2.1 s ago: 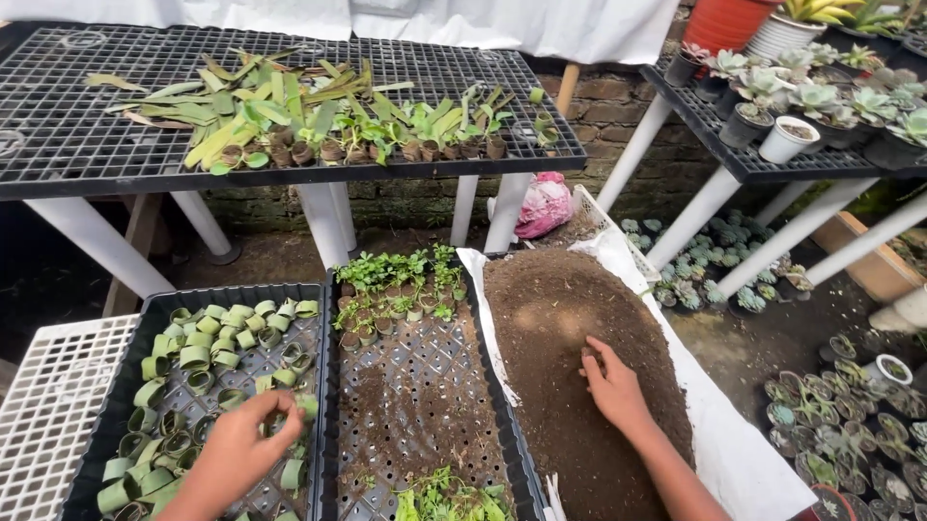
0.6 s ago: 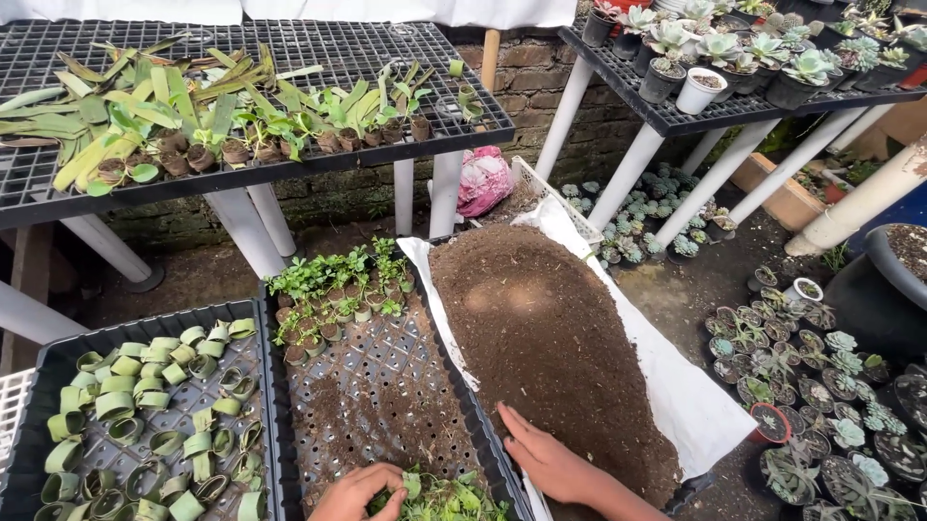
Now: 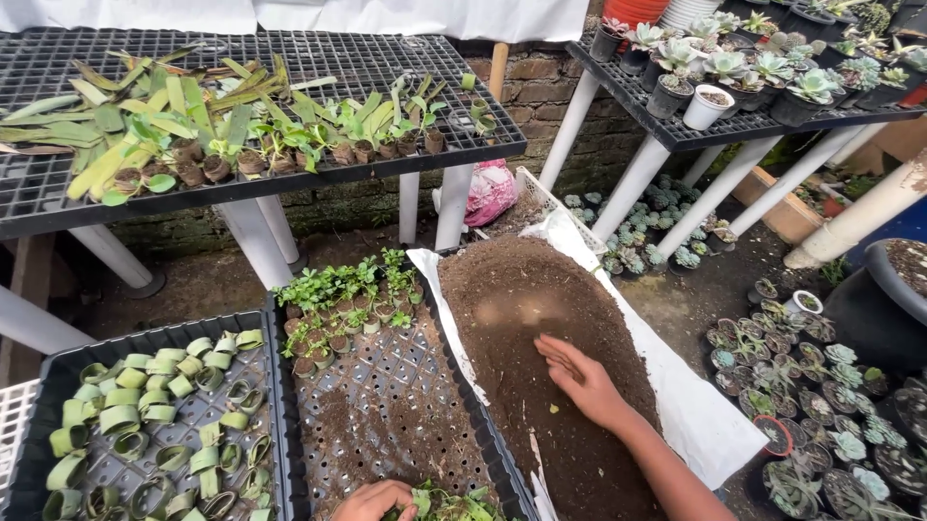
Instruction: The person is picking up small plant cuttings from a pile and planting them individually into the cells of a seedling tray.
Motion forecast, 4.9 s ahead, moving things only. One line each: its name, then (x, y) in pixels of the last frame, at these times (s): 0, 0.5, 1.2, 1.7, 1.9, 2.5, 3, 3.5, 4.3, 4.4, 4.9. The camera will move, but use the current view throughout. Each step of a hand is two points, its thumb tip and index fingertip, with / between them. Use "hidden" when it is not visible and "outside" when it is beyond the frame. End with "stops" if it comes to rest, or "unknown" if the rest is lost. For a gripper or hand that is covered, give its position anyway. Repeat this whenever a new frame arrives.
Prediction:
left hand: (418, 505)/(414, 508) (420, 499)/(418, 505) (415, 498)/(411, 502) (417, 502)/(421, 502) (417, 498)/(416, 500) (414, 498)/(410, 499) (416, 498)/(410, 502) (413, 499)/(411, 503) (413, 498)/(414, 500) (417, 498)/(417, 499) (537, 412)/(533, 416)
right hand: (549, 371)/(538, 341) (569, 446)/(586, 455) (572, 350)/(566, 333) (617, 448)/(613, 421) (584, 408)/(609, 419) (554, 364)/(553, 353) (512, 291)/(526, 266) (531, 370)/(527, 353) (563, 416)/(528, 352) (564, 401)/(521, 350) (538, 362)/(530, 339)

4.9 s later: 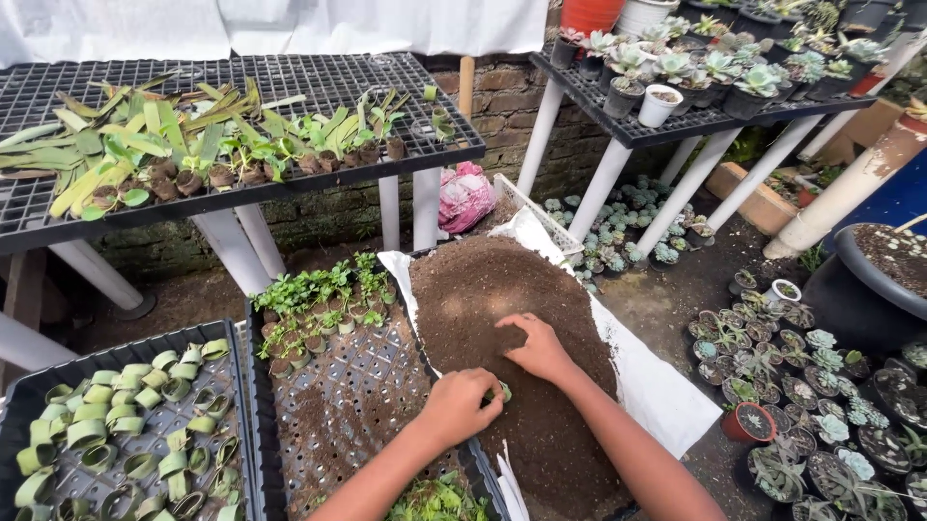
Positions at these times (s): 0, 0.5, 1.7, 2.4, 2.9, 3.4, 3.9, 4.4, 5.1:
small green rolled-leaf pot: (500, 392) (529, 439) (529, 439) (529, 439) (529, 439) (529, 439) hidden hidden (511, 359)
white sack holding potting soil: (533, 369) (532, 362) (512, 352) (505, 348) (515, 364) (533, 369) (524, 369) stops
left hand: (499, 394)/(497, 399) (440, 339)/(421, 366) (460, 332)/(457, 354) (473, 318)/(478, 337) (455, 336)/(453, 359) (451, 372)/(438, 378) (534, 452)/(526, 439) (516, 363)/(514, 356) (526, 367)/(515, 347)
right hand: (504, 350)/(497, 329) (551, 354)/(533, 341) (551, 316)/(561, 318) (522, 333)/(524, 331) (553, 320)/(565, 326) (473, 373)/(471, 335) (513, 359)/(502, 339) (536, 343)/(541, 339) (537, 317)/(542, 315)

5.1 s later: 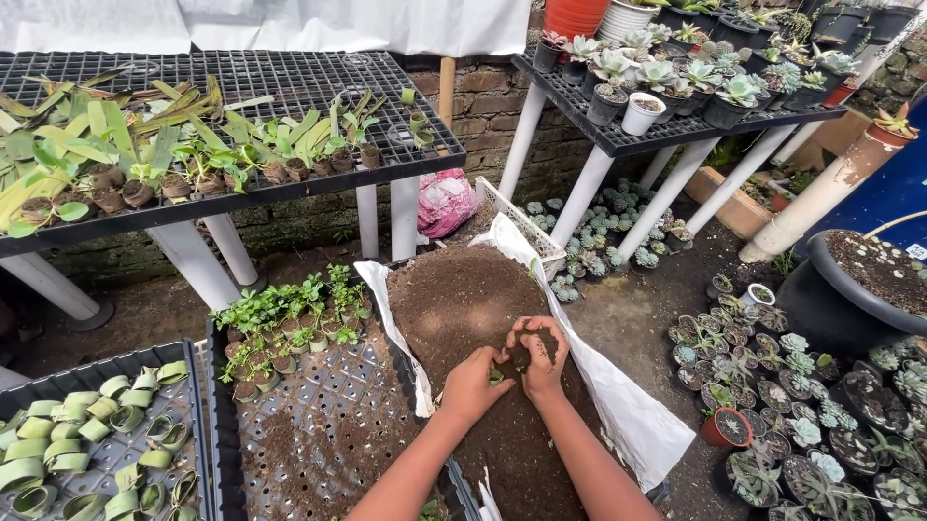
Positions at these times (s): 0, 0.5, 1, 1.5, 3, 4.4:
left hand: (511, 385)/(500, 364) (516, 401)/(494, 334) (508, 381)/(499, 364) (503, 404)/(505, 365) (500, 396)/(500, 375) (367, 488)/(361, 487)
right hand: (523, 335)/(528, 333) (520, 336)/(521, 336) (535, 333)/(531, 333) (552, 323)/(542, 329) (518, 333)/(512, 333) (528, 365)/(527, 359)

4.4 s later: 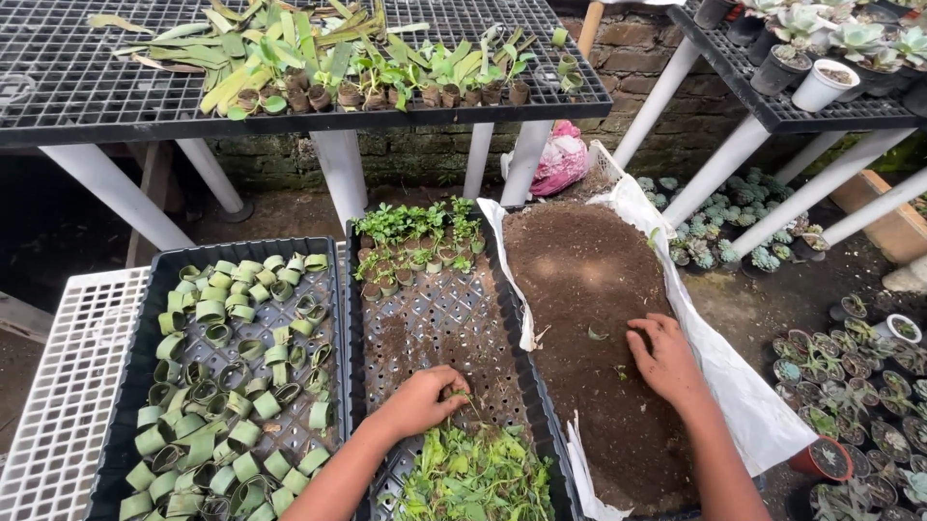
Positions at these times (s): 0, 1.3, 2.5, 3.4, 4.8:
small green plant cutting: (466, 399) (478, 348) (494, 333) (457, 334) (446, 328)
left hand: (467, 399)/(461, 397) (441, 346)/(435, 319) (485, 339)/(495, 360) (478, 340)/(484, 332) (467, 330)/(474, 324)
right hand: (635, 330)/(631, 324) (520, 362)/(508, 352) (503, 349)/(494, 344) (489, 368)/(494, 368) (479, 415)/(480, 414)

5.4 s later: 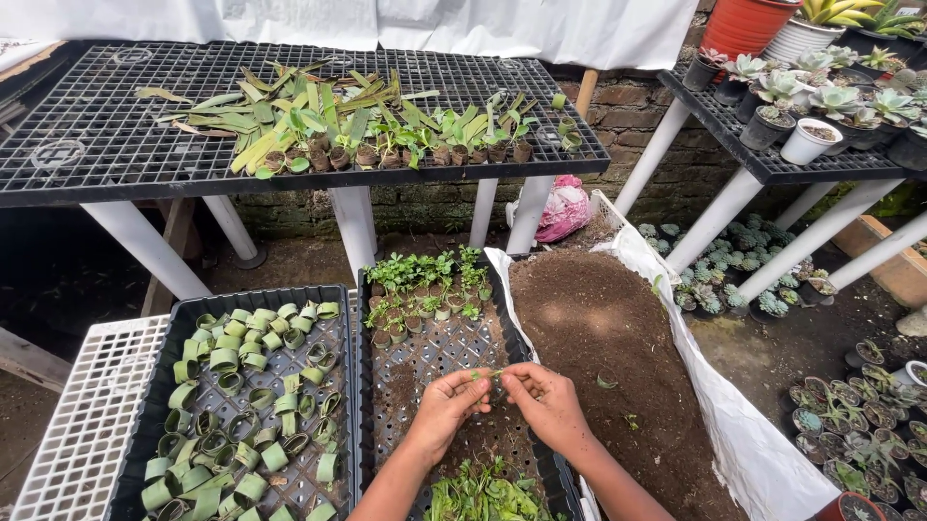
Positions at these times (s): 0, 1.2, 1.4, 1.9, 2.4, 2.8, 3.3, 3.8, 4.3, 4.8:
small green plant cutting: (487, 375) (498, 410) (513, 388) (552, 375) (587, 363) (592, 358) (592, 365) stops
left hand: (487, 386)/(492, 373) (499, 402)/(502, 380) (500, 405)/(506, 410) (565, 385)/(568, 384) (600, 372)/(598, 373) (604, 368)/(605, 371) (603, 375)/(601, 376) (605, 375)/(602, 375) (600, 373)/(599, 376) (601, 374)/(597, 384)
right hand: (504, 381)/(498, 377) (510, 401)/(501, 398) (529, 384)/(523, 383) (570, 388)/(566, 379) (604, 392)/(614, 375) (606, 383)/(608, 377) (606, 390)/(610, 379) (604, 387)/(608, 380) (628, 372)/(624, 348) (628, 372)/(614, 361)

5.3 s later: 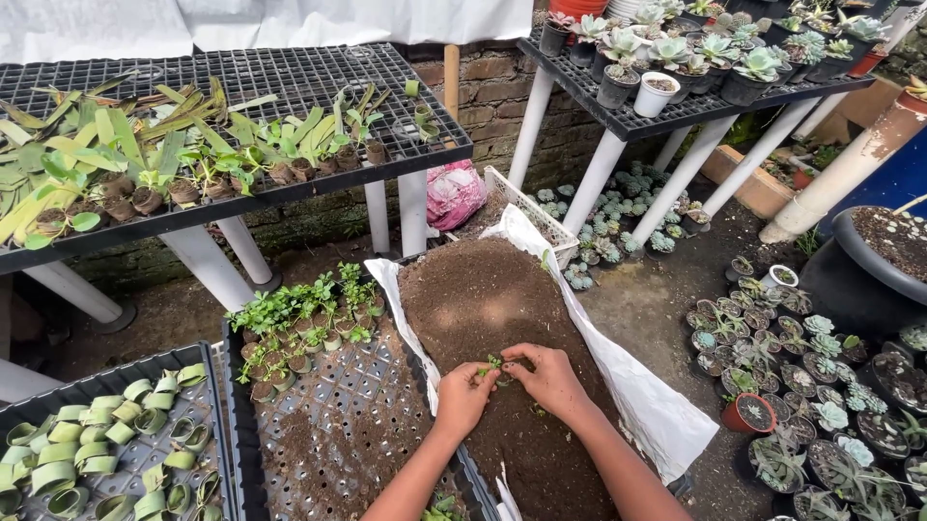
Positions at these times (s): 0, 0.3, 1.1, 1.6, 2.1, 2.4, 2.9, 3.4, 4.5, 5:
left hand: (496, 373)/(498, 370) (493, 374)/(499, 371) (497, 370)/(500, 378) (498, 374)/(501, 375) (485, 368)/(501, 375) (486, 368)/(501, 366) (483, 372)/(500, 371) (479, 375)/(476, 358) (506, 378)/(515, 378) (508, 382)/(510, 375)
right hand: (508, 368)/(502, 357) (506, 375)/(511, 344) (524, 379)/(518, 367) (520, 375)/(517, 355) (505, 380)/(501, 358) (507, 388)/(503, 357) (525, 386)/(527, 345) (502, 391)/(518, 340) (528, 394)/(521, 382) (525, 428)/(522, 394)

